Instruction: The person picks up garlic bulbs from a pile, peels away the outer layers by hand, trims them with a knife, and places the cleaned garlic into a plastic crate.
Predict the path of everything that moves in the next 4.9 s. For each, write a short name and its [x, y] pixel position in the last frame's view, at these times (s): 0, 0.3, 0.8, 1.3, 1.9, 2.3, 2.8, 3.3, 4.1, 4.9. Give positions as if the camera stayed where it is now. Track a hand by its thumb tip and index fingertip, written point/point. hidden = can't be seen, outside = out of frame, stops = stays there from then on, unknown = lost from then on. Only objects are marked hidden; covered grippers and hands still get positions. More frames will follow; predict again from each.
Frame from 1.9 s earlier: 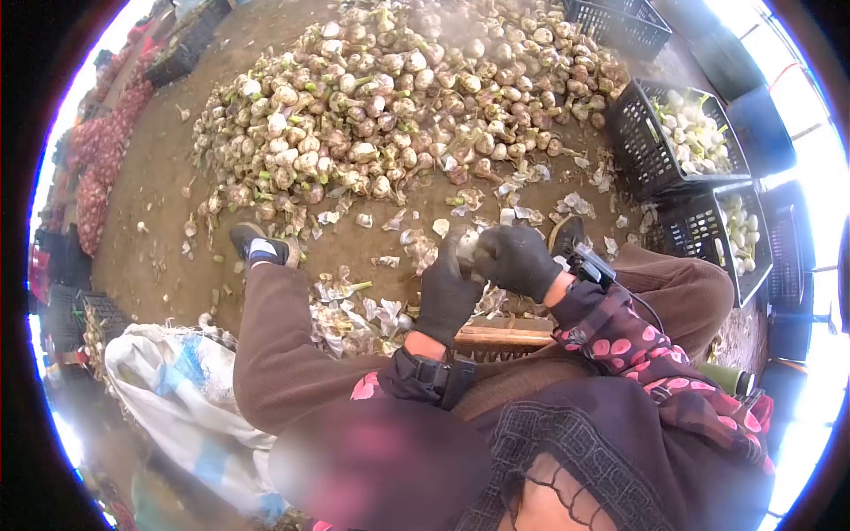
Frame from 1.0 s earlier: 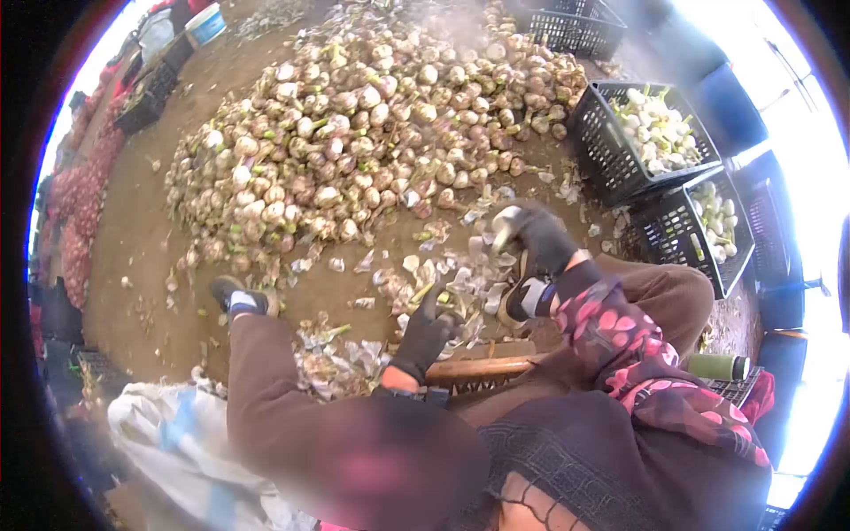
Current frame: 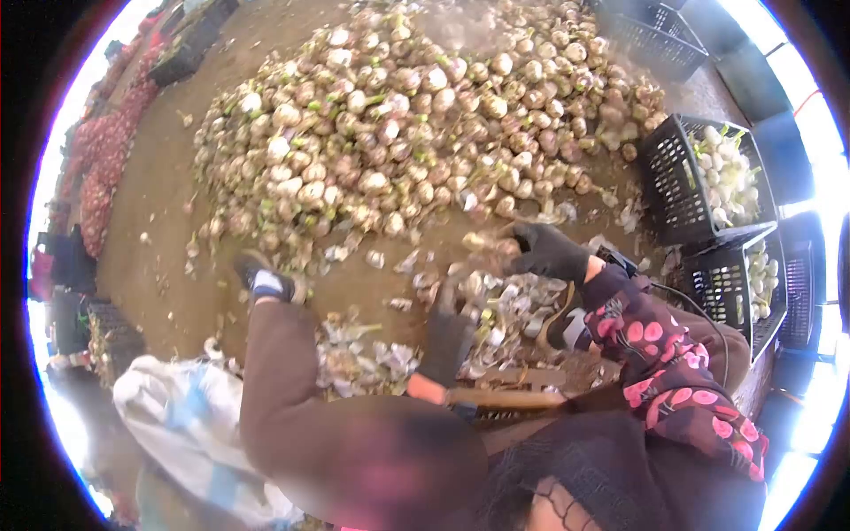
purplish garlic bulb with green stem: [501, 250] [473, 315] [486, 329] [489, 330] [500, 331] [506, 311] [476, 324] [483, 321] [477, 339] [481, 331]
left hand: [472, 301]/[467, 277] [446, 302]/[459, 301] [470, 325]/[475, 311] [468, 329]/[469, 303] [464, 339]/[477, 334] [479, 344]/[465, 307] [491, 355]/[472, 304] [478, 361]/[472, 300] [485, 346]/[492, 337] [481, 348]/[486, 316]
right hand: [507, 259]/[506, 232] [469, 345]/[464, 287] [485, 353]/[485, 302] [482, 357]/[487, 305] [491, 337]/[492, 316] [532, 292]/[509, 293] [490, 341]/[507, 327] [525, 299]/[520, 304] [534, 275]/[529, 278] [495, 346]/[487, 319]

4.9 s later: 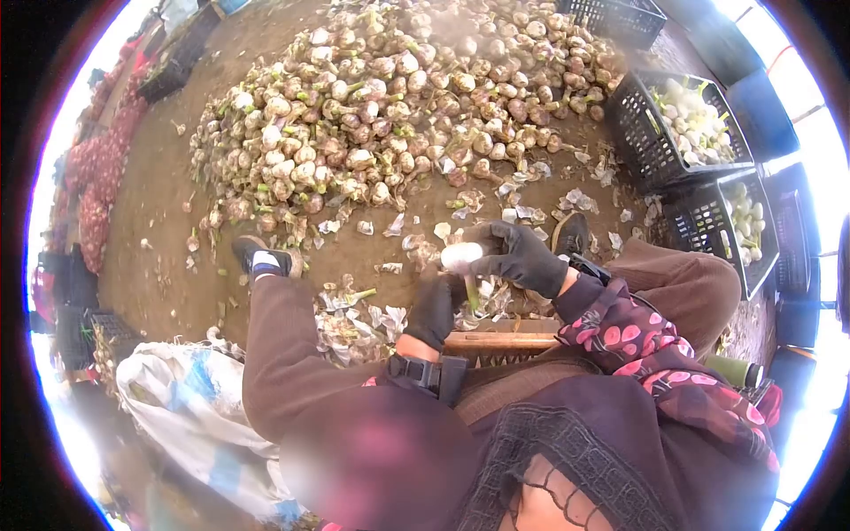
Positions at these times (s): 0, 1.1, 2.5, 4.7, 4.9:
purplish garlic bulb with green stem: [461, 258] [463, 262] [731, 139] hidden hidden
left hand: [465, 278]/[466, 250] [468, 282]/[471, 257] [478, 258]/[482, 250] [468, 272]/[473, 227] [464, 282]/[471, 272]
right hand: [473, 261]/[465, 242] [498, 232]/[500, 225] [710, 142]/[710, 142] [485, 231]/[483, 215] [473, 278]/[466, 255]

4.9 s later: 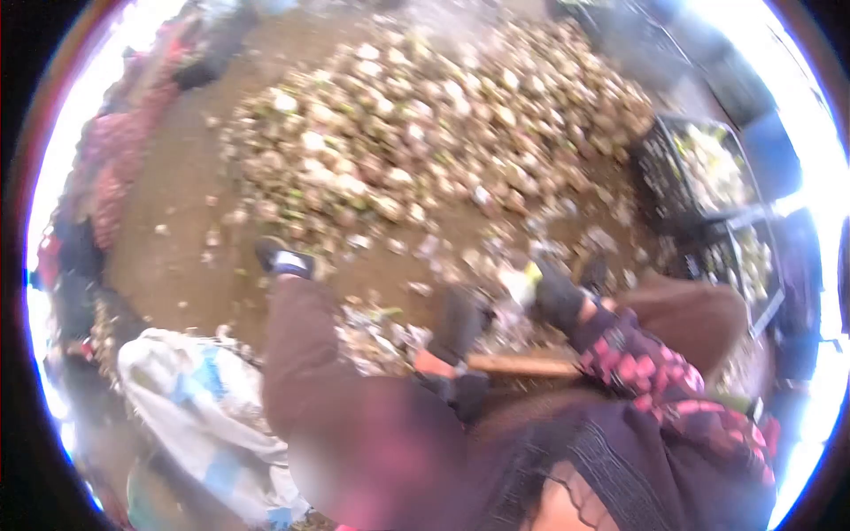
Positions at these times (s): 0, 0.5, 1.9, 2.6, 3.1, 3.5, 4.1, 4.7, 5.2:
pink-streaked garlic bulb: [518, 283] [517, 256] [485, 280] [513, 295] [517, 301] [538, 317] [771, 234] hidden hidden
garlic bulb with green stem: hidden hidden hidden hidden hidden hidden hidden [552, 142] [492, 250]
left hand: [499, 307]/[505, 298] [479, 295]/[460, 278] [490, 302]/[481, 267] [532, 298]/[534, 287] [551, 302]/[555, 294] [560, 327]/[568, 324] [540, 292]/[545, 291] [499, 262]/[498, 246] [488, 266]/[495, 248]
right hand: [511, 303]/[506, 281] [530, 247]/[517, 250] [507, 278]/[515, 277] [574, 221]/[561, 225] [569, 287]/[561, 274] [579, 255]/[576, 240] [694, 202]/[690, 198] [547, 150]/[547, 145] [506, 230]/[502, 198]

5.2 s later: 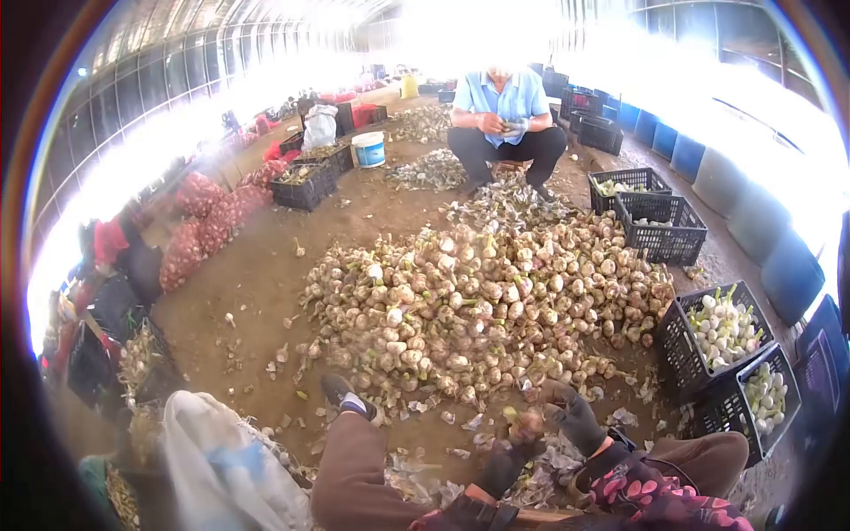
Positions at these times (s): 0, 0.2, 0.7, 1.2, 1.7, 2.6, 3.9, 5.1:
garlic bulb with green stem: [529, 425] [539, 427] [535, 439] [533, 446] [536, 435] [534, 447] [535, 456] [743, 371]
left hand: [524, 436]/[531, 424] [512, 436]/[513, 427] [515, 444]/[520, 425] [517, 456]/[531, 434] [522, 459]/[516, 438] [537, 464]/[542, 445] [535, 476]/[548, 466] [560, 465]/[569, 467]
right hand: [540, 411]/[540, 389] [528, 440]/[539, 408] [525, 455]/[535, 422] [539, 435]/[535, 433] [555, 425]/[543, 422] [552, 433]/[553, 443] [556, 454]/[552, 447] [739, 371]/[734, 365]

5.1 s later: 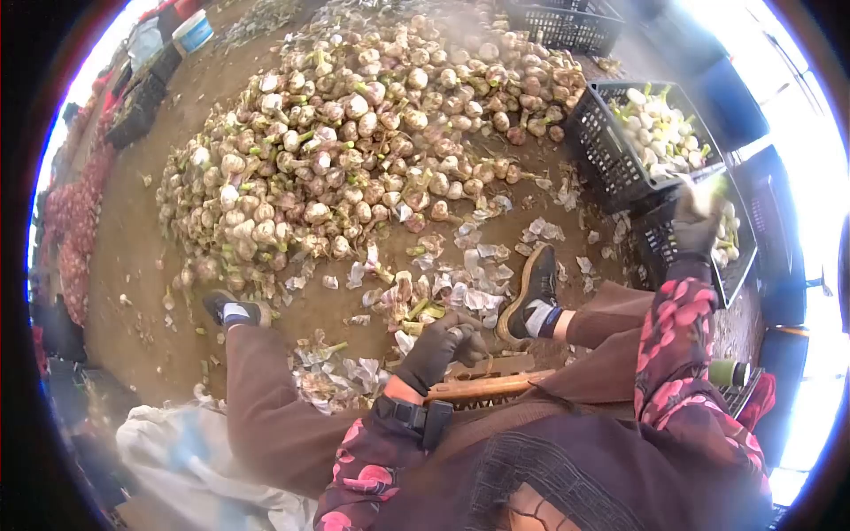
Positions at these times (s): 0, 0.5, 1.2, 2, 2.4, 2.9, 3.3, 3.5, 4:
garlic bulb with green stem: hidden [385, 134] [353, 278] [369, 305] [383, 306] [402, 318] [393, 300] [379, 318] [390, 315]
left hand: [468, 331]/[481, 329] [427, 305]/[435, 302] [341, 292]/[347, 285] [349, 310]/[349, 289] [370, 325]/[376, 307] [385, 327]/[393, 320] [385, 338]/[377, 302] [397, 341]/[379, 306] [393, 347]/[379, 300]
right hand: [699, 197]/[689, 185] [382, 144]/[384, 125] [354, 285]/[352, 256] [371, 333]/[365, 287] [384, 291]/[383, 283] [376, 338]/[370, 319] [409, 285]/[393, 276] [396, 309]/[393, 293] [420, 289]/[421, 292]

